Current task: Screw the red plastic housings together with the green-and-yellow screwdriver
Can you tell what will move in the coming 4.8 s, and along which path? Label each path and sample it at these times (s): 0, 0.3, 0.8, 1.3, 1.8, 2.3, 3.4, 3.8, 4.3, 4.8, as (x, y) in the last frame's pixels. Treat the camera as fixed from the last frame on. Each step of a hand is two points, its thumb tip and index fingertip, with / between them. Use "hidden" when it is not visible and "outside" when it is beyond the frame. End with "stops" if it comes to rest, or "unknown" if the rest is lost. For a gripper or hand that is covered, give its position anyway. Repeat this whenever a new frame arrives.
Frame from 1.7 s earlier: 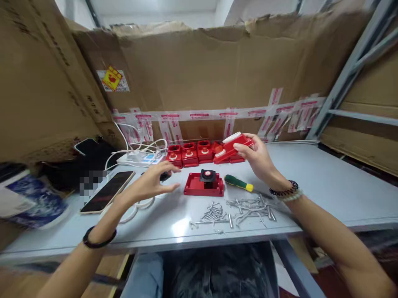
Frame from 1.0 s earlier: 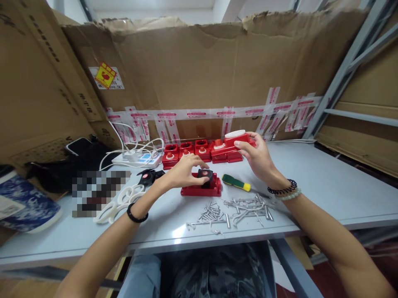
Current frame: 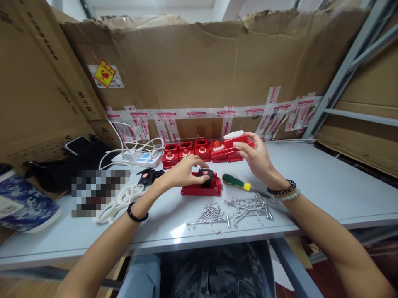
red housing cover with white ring: (231, 147) (230, 148) (230, 147) (214, 155) (187, 153) (188, 155) (193, 162) (199, 177) stops
left hand: (208, 177)/(209, 171) (207, 177)/(208, 172) (209, 177)/(209, 169) (201, 169)/(201, 145) (187, 159)/(186, 141) (190, 163)/(189, 145) (193, 171)/(196, 150) (197, 186)/(205, 165) stops
right hand: (233, 143)/(243, 136) (233, 143)/(242, 136) (233, 144)/(242, 136) (217, 159)/(225, 143) (209, 176)/(211, 164) (206, 178)/(204, 176) (211, 171)/(216, 159) (204, 187)/(202, 174) (206, 187)/(203, 176) (208, 186)/(202, 176)

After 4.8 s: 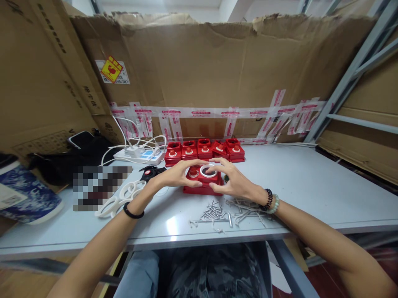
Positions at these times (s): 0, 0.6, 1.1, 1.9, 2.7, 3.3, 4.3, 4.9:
green-and-yellow screwdriver: (228, 178) (228, 178) (228, 178) (228, 178) (237, 182) (242, 185) (234, 172) (231, 175)
left hand: (202, 185)/(210, 165) (201, 187)/(210, 166) (203, 188)/(209, 168) (204, 191)/(197, 177) (210, 195)/(209, 174) stops
right hand: (211, 185)/(205, 174) (214, 183)/(207, 175) (214, 185)/(208, 177) (214, 190)/(209, 179) (215, 191)/(205, 179) (234, 187)/(231, 174) (227, 162)/(236, 153) (226, 165)/(230, 161)

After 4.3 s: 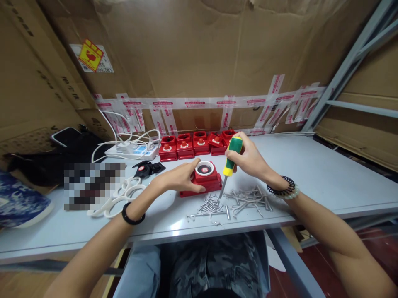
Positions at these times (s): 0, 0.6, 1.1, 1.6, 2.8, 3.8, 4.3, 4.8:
green-and-yellow screwdriver: (230, 164) (227, 167) (232, 162) (238, 142) (234, 143) (214, 143) stops
silver screw: hidden hidden (218, 195) (214, 162) (213, 162) (214, 164) hidden hidden
right hand: (224, 154)/(233, 144) (223, 158)/(227, 153) (228, 150)/(234, 144) (241, 129)/(249, 128) (236, 131)/(244, 130) (202, 130)/(203, 127) (206, 130)/(206, 119) (209, 137)/(201, 120)

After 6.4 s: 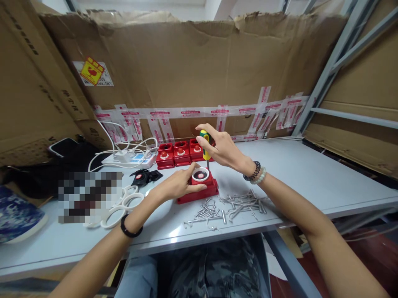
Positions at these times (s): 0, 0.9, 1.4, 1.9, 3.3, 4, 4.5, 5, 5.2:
green-and-yellow screwdriver: (206, 150) (207, 149) (208, 149) (207, 148) (210, 149) (221, 170) (227, 162) (230, 158) (233, 154)
silver screw: hidden hidden hidden hidden hidden hidden (214, 198) (213, 192) (213, 187)
right hand: (199, 136)/(196, 131) (203, 140)/(194, 131) (199, 138)/(202, 131) (199, 138)/(203, 130) (201, 137)/(209, 136) (215, 159)/(221, 158) (222, 150)/(229, 147) (224, 143)/(233, 142) (230, 138)/(238, 139)

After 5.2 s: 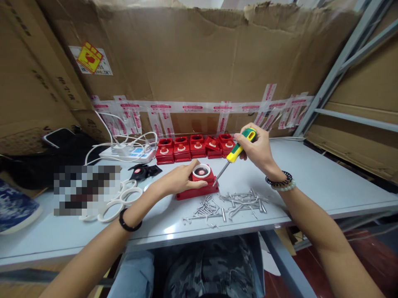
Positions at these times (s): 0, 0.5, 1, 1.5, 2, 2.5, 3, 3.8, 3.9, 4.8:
green-and-yellow screwdriver: (236, 151) (235, 150) (231, 154) (232, 153) (219, 156) (217, 153) (216, 154) (216, 154) (216, 153) (218, 155)
right hand: (234, 135)/(242, 136) (234, 135)/(242, 137) (228, 140)/(236, 140) (230, 140)/(237, 140) (211, 141)/(208, 135) (209, 144)/(207, 133) (211, 143)/(210, 129) (208, 151)/(207, 130) (211, 147)/(208, 126) (213, 146)/(211, 129)

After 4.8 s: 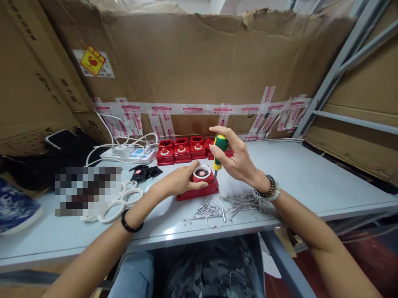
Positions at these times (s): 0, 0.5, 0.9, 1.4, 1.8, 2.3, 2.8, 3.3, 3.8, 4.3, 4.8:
red housing cover with white ring: (198, 178) (199, 178) (198, 179) (199, 178) (199, 178) (199, 178) (199, 177) (198, 178) (191, 171) (191, 173) (194, 169)
red housing base: (198, 193) (198, 193) (198, 193) (199, 193) (198, 193) (198, 193) (198, 192) (198, 193) (193, 185) (193, 186) (195, 177)
small black fan: (202, 173) (203, 173) (202, 174) (203, 173) (202, 173) (202, 173) (203, 172) (202, 173) (195, 166) (195, 167) (196, 169)
green-and-yellow screwdriver: (218, 156) (216, 156) (216, 156) (217, 154) (218, 154) (216, 157) (218, 155) (220, 155) (217, 153) (217, 150) (236, 134)
left hand: (208, 184)/(201, 173) (208, 184)/(201, 173) (208, 184)/(200, 174) (208, 184)/(201, 173) (208, 184)/(201, 173) (208, 184)/(202, 171) (208, 184)/(200, 174) (208, 183)/(204, 170) (198, 171)/(199, 160) (199, 173)/(197, 163) (195, 180)/(200, 160)
right hand: (213, 147)/(211, 131) (212, 153)/(207, 130) (210, 152)/(210, 134) (211, 156)/(208, 133) (208, 154)/(211, 135) (205, 154)/(215, 139) (211, 153)/(211, 137) (214, 153)/(213, 137) (212, 151)/(214, 136) (215, 144)/(217, 130) (235, 127)/(244, 114)

